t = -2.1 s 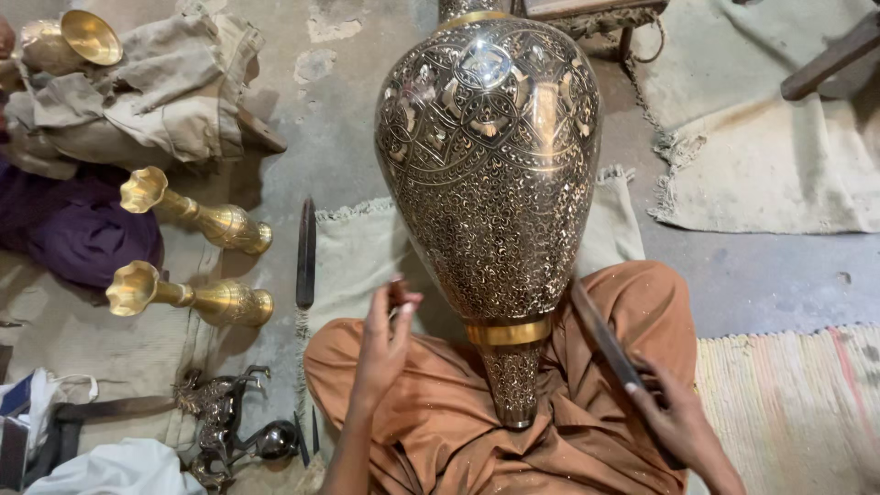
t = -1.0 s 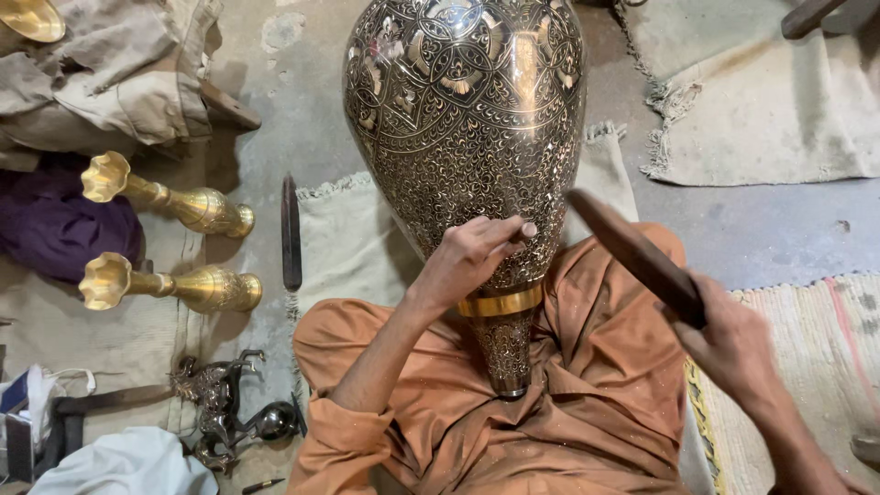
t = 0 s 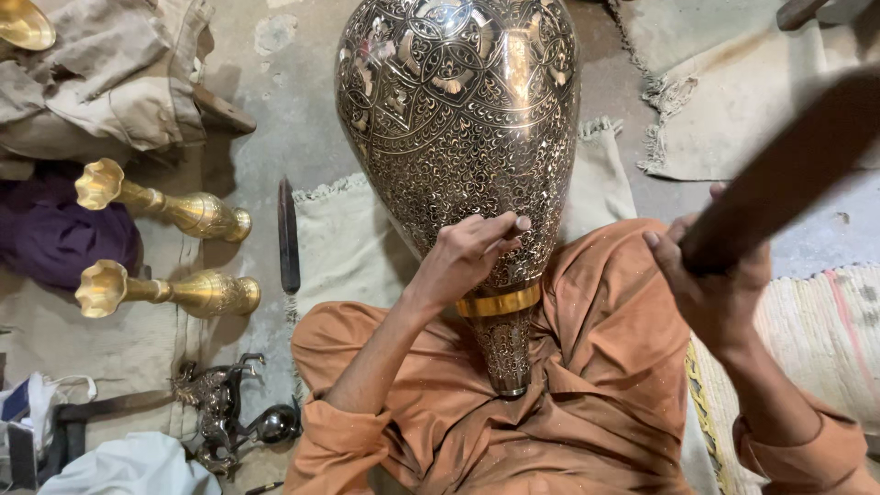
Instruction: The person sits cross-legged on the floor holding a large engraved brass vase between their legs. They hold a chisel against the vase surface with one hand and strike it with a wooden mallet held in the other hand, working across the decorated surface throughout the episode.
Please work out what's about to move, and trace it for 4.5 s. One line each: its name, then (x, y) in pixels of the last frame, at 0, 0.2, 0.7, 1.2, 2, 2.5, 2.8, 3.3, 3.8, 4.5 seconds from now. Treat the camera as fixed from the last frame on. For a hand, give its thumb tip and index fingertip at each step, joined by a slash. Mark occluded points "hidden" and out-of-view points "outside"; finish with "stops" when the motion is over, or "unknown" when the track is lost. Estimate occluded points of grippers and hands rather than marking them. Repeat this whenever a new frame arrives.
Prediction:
dark wooden mallet stick: (784, 172) (628, 199) (652, 182) (569, 221) (628, 205) (567, 233) (482, 287) (537, 227) (523, 237) (562, 247)
small metal chisel: (521, 224) (521, 226) (525, 224) (508, 224) (481, 225) (478, 274) hidden hidden hidden hidden
left hand: (513, 244)/(518, 219) (510, 242)/(522, 218) (509, 241)/(524, 215) (511, 236)/(529, 213) (491, 233)/(487, 217) (494, 254)/(487, 257) (492, 253)/(482, 246) (492, 254)/(481, 246) (492, 252)/(480, 246) (469, 264)/(457, 261)
right hand: (654, 234)/(702, 199) (638, 237)/(672, 200) (622, 242)/(651, 216) (620, 248)/(645, 204) (663, 257)/(686, 200) (682, 218)/(625, 193) (600, 233)/(560, 196) (607, 203)/(547, 185) (609, 209)/(554, 185) (687, 226)/(628, 196)

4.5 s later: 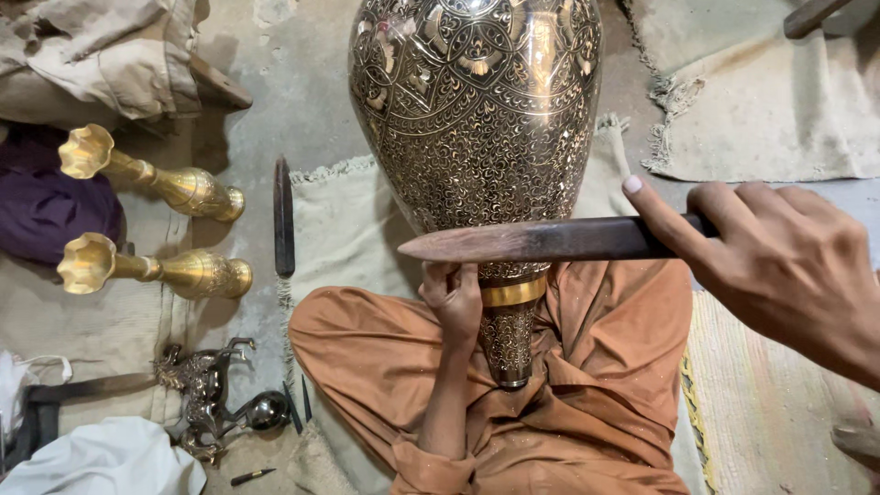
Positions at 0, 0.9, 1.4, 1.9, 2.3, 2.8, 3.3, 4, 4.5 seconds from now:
dark wooden mallet stick: (571, 241) (526, 219) (580, 232) (610, 238) (578, 256) (625, 207) (557, 241) (599, 229) (558, 231)
small metal chisel: hidden hidden (487, 262) (502, 255) (499, 253) (495, 250) (496, 262) (504, 252) hidden
left hand: (470, 255)/(459, 252) (487, 248)/(475, 242) (499, 263)/(485, 247) (502, 262)/(501, 247) (492, 262)/(498, 243) (499, 260)/(497, 244) (493, 263)/(493, 252) (506, 254)/(504, 240) (504, 251)/(498, 247)
right hand: (697, 225)/(641, 192) (617, 192)/(558, 163) (698, 241)/(674, 184) (715, 254)/(703, 212) (678, 246)/(671, 199) (666, 241)/(664, 191) (655, 240)/(633, 199) (714, 232)/(696, 197) (666, 222)/(657, 183)

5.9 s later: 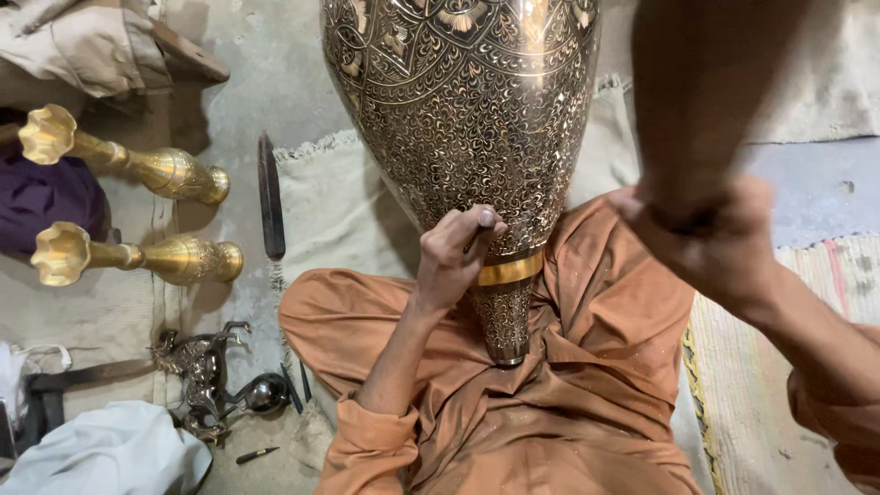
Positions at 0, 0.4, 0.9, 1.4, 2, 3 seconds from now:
dark wooden mallet stick: (704, 96) (524, 204) (556, 151) (553, 202) (617, 201) (653, 215)
small metal chisel: (485, 219) (488, 220) (492, 222) (498, 224) (506, 220) (455, 209)
left hand: (494, 229)/(488, 214) (490, 231)/(496, 218) (492, 228)/(495, 220) (487, 234)/(498, 219) (488, 236)/(498, 215) (459, 210)/(453, 208)
right hand: (635, 202)/(648, 138) (629, 197)/(626, 149) (634, 212)/(618, 160) (636, 211)/(636, 157) (633, 223)/(635, 185) (665, 268)/(692, 229)

